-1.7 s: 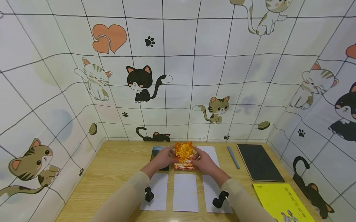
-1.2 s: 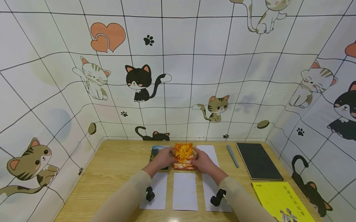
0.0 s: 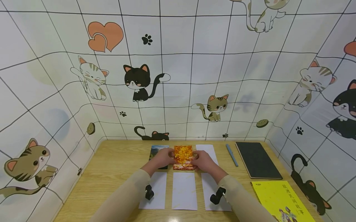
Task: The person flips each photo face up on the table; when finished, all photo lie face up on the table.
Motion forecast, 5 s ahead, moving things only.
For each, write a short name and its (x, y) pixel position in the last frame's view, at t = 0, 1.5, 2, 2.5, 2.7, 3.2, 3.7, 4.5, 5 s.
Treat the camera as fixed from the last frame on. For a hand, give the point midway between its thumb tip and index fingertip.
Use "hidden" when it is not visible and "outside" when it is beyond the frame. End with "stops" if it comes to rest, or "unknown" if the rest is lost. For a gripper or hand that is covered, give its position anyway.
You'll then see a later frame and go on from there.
left hand: (178, 156) (194, 158) (205, 163) (209, 164) stops
right hand: (194, 157) (209, 159) (214, 162) (215, 162) stops

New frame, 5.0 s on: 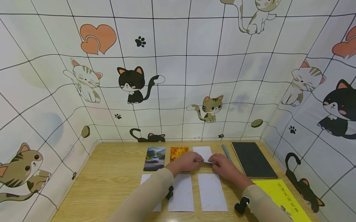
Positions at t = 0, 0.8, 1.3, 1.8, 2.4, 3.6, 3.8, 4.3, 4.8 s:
left hand: (204, 163) (203, 160) (203, 155) (204, 150) (204, 147) (201, 146) (200, 146) (199, 146) (200, 153)
right hand: (213, 163) (213, 159) (214, 153) (214, 149) (214, 150) (217, 144) (216, 145) (214, 150) (214, 153)

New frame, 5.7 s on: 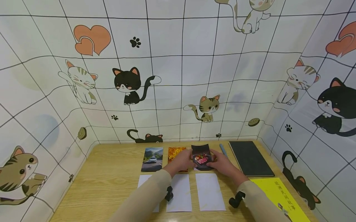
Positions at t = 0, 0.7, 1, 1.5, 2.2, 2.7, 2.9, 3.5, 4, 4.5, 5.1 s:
left hand: (198, 162) (197, 162) (197, 163) (197, 159) (173, 165) (153, 181) (147, 187) (144, 197) (145, 199) (145, 201) (144, 202)
right hand: (210, 156) (210, 159) (211, 158) (212, 157) (188, 166) (162, 184) (157, 188) (151, 197) (150, 199) unknown

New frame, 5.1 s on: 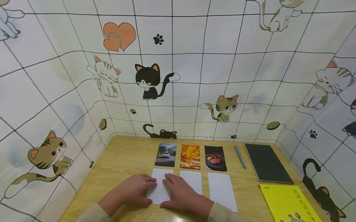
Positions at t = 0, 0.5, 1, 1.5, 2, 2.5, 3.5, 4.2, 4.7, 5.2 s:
car on mountain road photo: (160, 187) (160, 187) (160, 187) (160, 187) (161, 186) (161, 181) (161, 180) (160, 177) (157, 182) (157, 179)
left hand: (157, 194) (156, 195) (156, 196) (157, 196) (157, 194) (157, 190) (155, 189) (157, 180) (158, 170) (157, 165)

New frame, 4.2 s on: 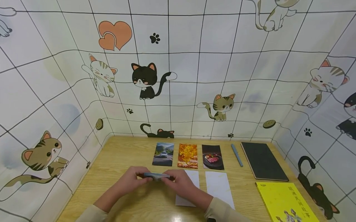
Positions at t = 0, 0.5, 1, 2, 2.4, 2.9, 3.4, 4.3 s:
car on mountain road photo: (156, 176) (156, 181) (155, 178) (158, 181) (158, 183) stops
left hand: (154, 180) (156, 170) (154, 165) (153, 172) (153, 174) stops
right hand: (162, 179) (164, 171) (167, 166) (170, 171) (169, 182) (169, 184) (170, 183) (171, 175)

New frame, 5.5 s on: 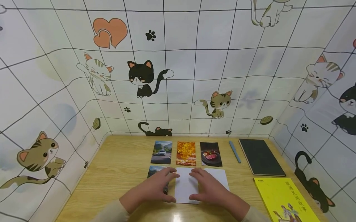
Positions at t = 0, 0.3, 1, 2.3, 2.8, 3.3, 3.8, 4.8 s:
steak dish photo: (186, 185) (186, 185) (186, 185) (187, 180) (187, 178) (188, 173) (188, 179) (187, 183)
left hand: (181, 188) (187, 192) (187, 193) (188, 190) (187, 190) (187, 175) (185, 167) (180, 173)
right hand: (190, 186) (190, 191) (191, 193) (194, 190) (194, 188) (194, 174) (197, 168) (199, 175)

